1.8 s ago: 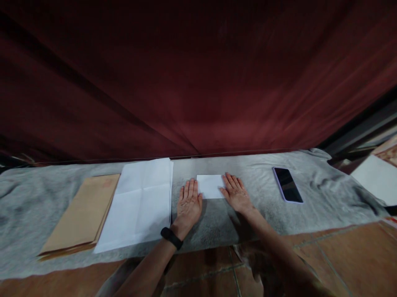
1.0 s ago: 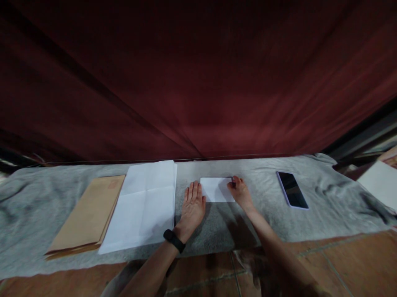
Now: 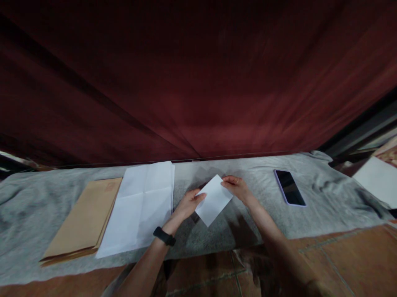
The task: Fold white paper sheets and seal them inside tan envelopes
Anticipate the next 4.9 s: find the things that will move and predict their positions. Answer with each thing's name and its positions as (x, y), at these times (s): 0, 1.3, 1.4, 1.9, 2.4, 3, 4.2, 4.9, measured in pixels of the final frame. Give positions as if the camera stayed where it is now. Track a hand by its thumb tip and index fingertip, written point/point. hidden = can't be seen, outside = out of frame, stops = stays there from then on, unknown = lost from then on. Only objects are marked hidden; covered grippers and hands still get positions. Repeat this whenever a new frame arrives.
folded white paper: (213, 200) (217, 181) (216, 182) (207, 188) (209, 200) (214, 202) (210, 202) (203, 175)
left hand: (208, 196)/(206, 200) (207, 194)/(202, 177) (213, 203)/(213, 186) (193, 180)/(196, 184) (198, 187)/(197, 190) (197, 190)/(199, 195) (202, 202)/(198, 207) (190, 189)/(190, 192)
right hand: (221, 184)/(222, 183) (230, 178)/(231, 179) (228, 180)/(229, 181) (230, 174)/(224, 176) (219, 185)/(221, 190) (203, 204)/(199, 191) (216, 202)/(217, 186) (235, 177)/(234, 172)

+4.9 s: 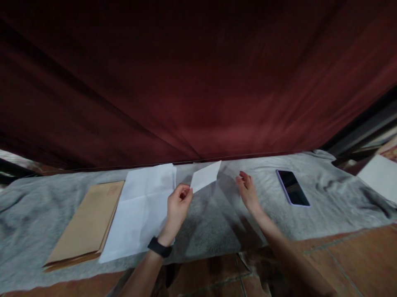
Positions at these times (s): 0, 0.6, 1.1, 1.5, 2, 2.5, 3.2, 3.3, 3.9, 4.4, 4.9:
folded white paper: (205, 177) (221, 189) (224, 190) (226, 183) (221, 196) (219, 199) (221, 196) stops
left hand: (192, 191)/(192, 194) (209, 196)/(206, 186) (214, 199)/(213, 195) (212, 193)/(210, 190) (209, 199)/(209, 197) (207, 197)/(207, 198) (204, 189)/(206, 183) (212, 197)/(211, 186) (214, 208)/(208, 193) stops
right hand: (237, 178)/(236, 173) (228, 190)/(225, 188) (232, 190)/(233, 191) (235, 186)/(235, 186) (233, 189)/(235, 188) (217, 202)/(211, 194) (215, 202)/(214, 189) (216, 203)/(214, 189) (225, 197)/(225, 185) (232, 193)/(234, 180) (222, 201)/(220, 189)

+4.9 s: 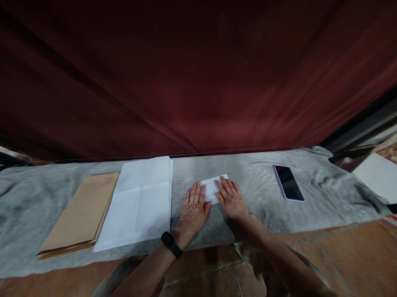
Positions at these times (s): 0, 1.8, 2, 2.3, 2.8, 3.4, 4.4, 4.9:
folded white paper: (215, 189) (204, 176) (206, 179) (212, 184) (213, 185) (213, 186) (213, 190) (213, 190)
left hand: (208, 203)/(205, 187) (202, 183)/(197, 180) (201, 184)/(196, 181) (198, 183)/(196, 180) (202, 188)/(198, 189) (203, 190)/(198, 191) (197, 197)/(194, 194) (225, 206)/(220, 188)
right hand: (218, 195)/(216, 182) (216, 185)/(214, 184) (219, 186)/(219, 184) (225, 185)/(223, 182) (208, 197)/(207, 181) (218, 195)/(218, 182) (230, 196)/(226, 183) (230, 196)/(227, 184)

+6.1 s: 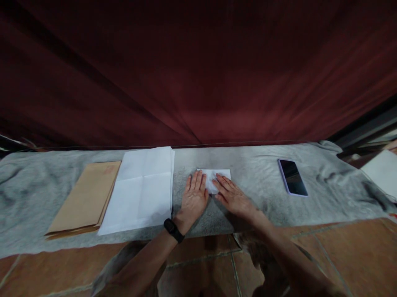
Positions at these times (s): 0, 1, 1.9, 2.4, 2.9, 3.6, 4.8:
left hand: (205, 191)/(205, 176) (206, 195)/(214, 185) (205, 194)/(207, 182) (203, 197)/(210, 183) (203, 195)/(206, 183) (203, 191)/(201, 181) (202, 181)/(198, 171)
right hand: (218, 196)/(214, 181) (231, 186)/(226, 175) (223, 194)/(221, 179) (224, 192)/(221, 178) (222, 190)/(219, 179) (226, 194)/(228, 179) (222, 193)/(214, 184)

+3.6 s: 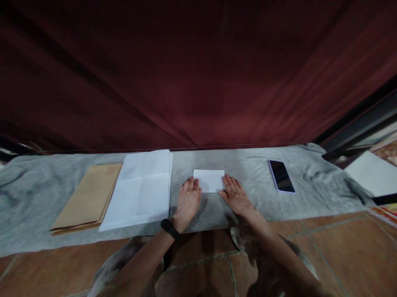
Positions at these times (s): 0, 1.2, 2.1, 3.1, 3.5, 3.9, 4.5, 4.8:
folded white paper: (209, 181) (210, 178) (229, 180) (228, 174) stops
tan envelope: (91, 195) (91, 195) (92, 193) (152, 175) (178, 168) (183, 174) (190, 185) (193, 190)
left hand: (199, 189)/(198, 181) (198, 179)/(195, 171) (104, 195)/(74, 197) unknown
right hand: (221, 193)/(223, 179) (217, 191)/(209, 183) (235, 181)/(239, 177) (219, 180)/(217, 175) (200, 187)/(199, 184) (203, 182)/(201, 181) (212, 184)/(209, 183) (212, 186)/(209, 183)

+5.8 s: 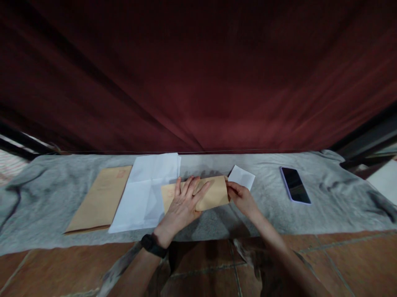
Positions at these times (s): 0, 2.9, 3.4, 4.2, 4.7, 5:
folded white paper: (241, 179) (241, 179) (239, 182) (247, 169) (240, 172) (235, 176)
left hand: (199, 208)/(209, 184) (196, 210)/(203, 182) (198, 209)/(199, 180) (199, 206)/(196, 178) (198, 202)/(193, 176) (197, 202)/(191, 175)
right hand: (224, 190)/(222, 191) (226, 195)/(222, 191) (243, 183)/(253, 177) (248, 176)/(249, 172) (239, 181)/(239, 178) (237, 182)/(238, 180)

